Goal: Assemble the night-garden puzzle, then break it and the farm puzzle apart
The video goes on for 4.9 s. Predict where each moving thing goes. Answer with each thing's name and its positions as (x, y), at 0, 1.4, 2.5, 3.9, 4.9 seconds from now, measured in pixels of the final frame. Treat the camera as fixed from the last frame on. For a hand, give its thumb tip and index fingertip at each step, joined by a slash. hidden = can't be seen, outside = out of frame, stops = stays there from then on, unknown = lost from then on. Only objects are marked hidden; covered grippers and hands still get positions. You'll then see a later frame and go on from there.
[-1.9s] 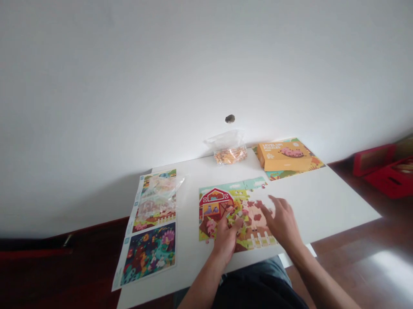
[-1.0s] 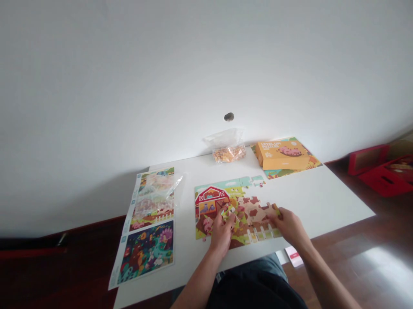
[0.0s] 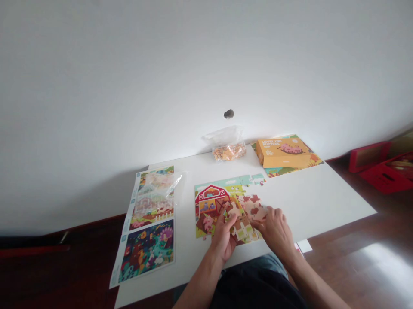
bunch of farm puzzle pieces: (231, 214) (220, 215) (213, 217) (200, 226) (216, 219)
left hand: (237, 213)/(232, 201) (228, 213)/(225, 207) (217, 217)/(216, 210) (206, 226)/(202, 218) (224, 215)/(219, 206)
right hand: (255, 220)/(266, 210) (262, 234)/(262, 228) (247, 232)/(251, 233) (233, 244)/(231, 231) (263, 184)/(259, 176)

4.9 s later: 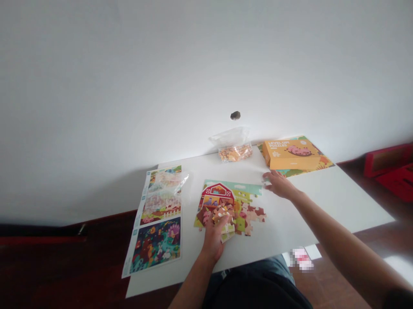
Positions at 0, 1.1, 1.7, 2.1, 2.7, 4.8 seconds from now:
right hand: (269, 185)/(265, 178) (244, 189)/(243, 185) (241, 198)/(240, 195) (247, 204)/(248, 200) (246, 200)/(247, 200) (240, 194)/(241, 190)

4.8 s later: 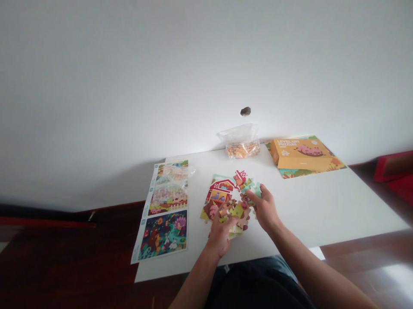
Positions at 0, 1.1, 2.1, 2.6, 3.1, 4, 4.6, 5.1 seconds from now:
clear plastic zip bag: (174, 178) (174, 178) (174, 178) (174, 178) (174, 178) (218, 186) (214, 191) (205, 200)
bunch of farm puzzle pieces: (231, 215) (228, 214) (225, 214) (218, 209) (225, 214) (222, 211) (212, 205) (204, 201)
left hand: (241, 216)/(235, 202) (235, 216)/(231, 202) (232, 211)/(223, 201) (222, 205)/(217, 197) (227, 208)/(225, 200) (207, 199)/(209, 185) (227, 216)/(235, 200) (193, 199)/(194, 188)
right hand: (248, 190)/(249, 187) (252, 194)/(255, 190) (247, 200)/(249, 197) (242, 215)/(243, 211) (233, 214)/(231, 205) (227, 211)/(222, 200) unknown

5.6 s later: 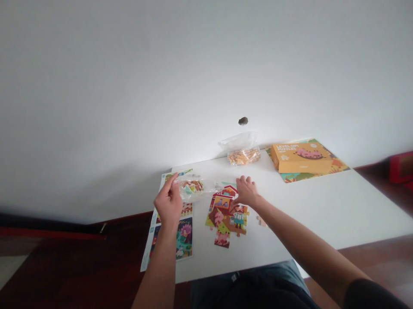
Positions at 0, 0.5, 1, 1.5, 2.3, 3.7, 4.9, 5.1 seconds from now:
farm jigsaw puzzle: (228, 213) (226, 212) (229, 214) (233, 220) (232, 225) (232, 222) (228, 208) (227, 204)
left hand: (177, 184)/(177, 175) (218, 231)/(217, 218) (224, 225)/(226, 215) (230, 224)/(232, 220) (226, 209)/(219, 203) (221, 227)/(215, 216) (223, 212)/(220, 209) (220, 209)/(219, 206)
right hand: (232, 206)/(237, 185) (231, 202)/(235, 185) (230, 190)/(233, 191) (223, 190)/(232, 183) (244, 213)/(253, 210) (234, 215)/(243, 202) (235, 201)/(239, 200) (235, 196)/(240, 197)

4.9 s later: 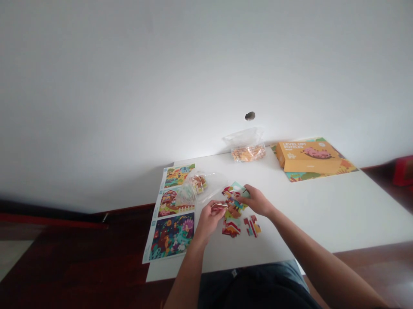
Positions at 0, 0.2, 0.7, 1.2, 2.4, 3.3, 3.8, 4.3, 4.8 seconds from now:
farm jigsaw puzzle: (234, 205) (233, 201) (232, 203) (231, 205) (238, 200) (236, 216) (226, 212) (223, 213) (235, 215)
left hand: (226, 209)/(224, 205) (224, 205)/(223, 202) (225, 209)/(221, 207) (223, 214)/(219, 211) (235, 219)/(229, 215) (226, 220)/(224, 214) (223, 216)/(219, 207) (216, 209)/(213, 209) (223, 207)/(227, 209)
right hand: (239, 198)/(243, 197) (239, 193)/(245, 194) (238, 190)/(239, 198) (235, 196)/(236, 203) (237, 184)/(244, 185) (255, 227)/(254, 222) (240, 220)/(235, 202) (235, 214)/(238, 198) (235, 217)/(233, 211)

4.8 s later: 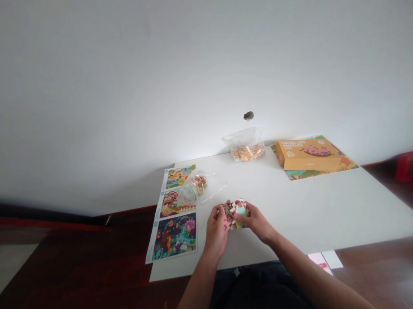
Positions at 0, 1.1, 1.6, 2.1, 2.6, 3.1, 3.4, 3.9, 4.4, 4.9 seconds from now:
clear plastic zip bag: (205, 185) (205, 185) (201, 195) (221, 208) (229, 203) (227, 197) (233, 208) (227, 196) (230, 188) (220, 160)
farm jigsaw puzzle: (235, 214) (241, 215) (231, 202) hidden hidden hidden hidden hidden hidden hidden
bunch of farm puzzle pieces: (199, 183) (199, 183) (205, 190) (212, 205) hidden hidden hidden hidden hidden hidden
left hand: (223, 206)/(228, 208) (222, 208)/(214, 205) (209, 204)/(208, 195) (238, 224)/(240, 207) (236, 233)/(230, 201) (236, 209)/(230, 192) (234, 213)/(226, 200) (216, 197)/(214, 191) (216, 182)/(218, 184) (222, 173)/(213, 159)
right hand: (235, 215)/(233, 210) (242, 209)/(237, 209) (226, 198)/(225, 193) unknown

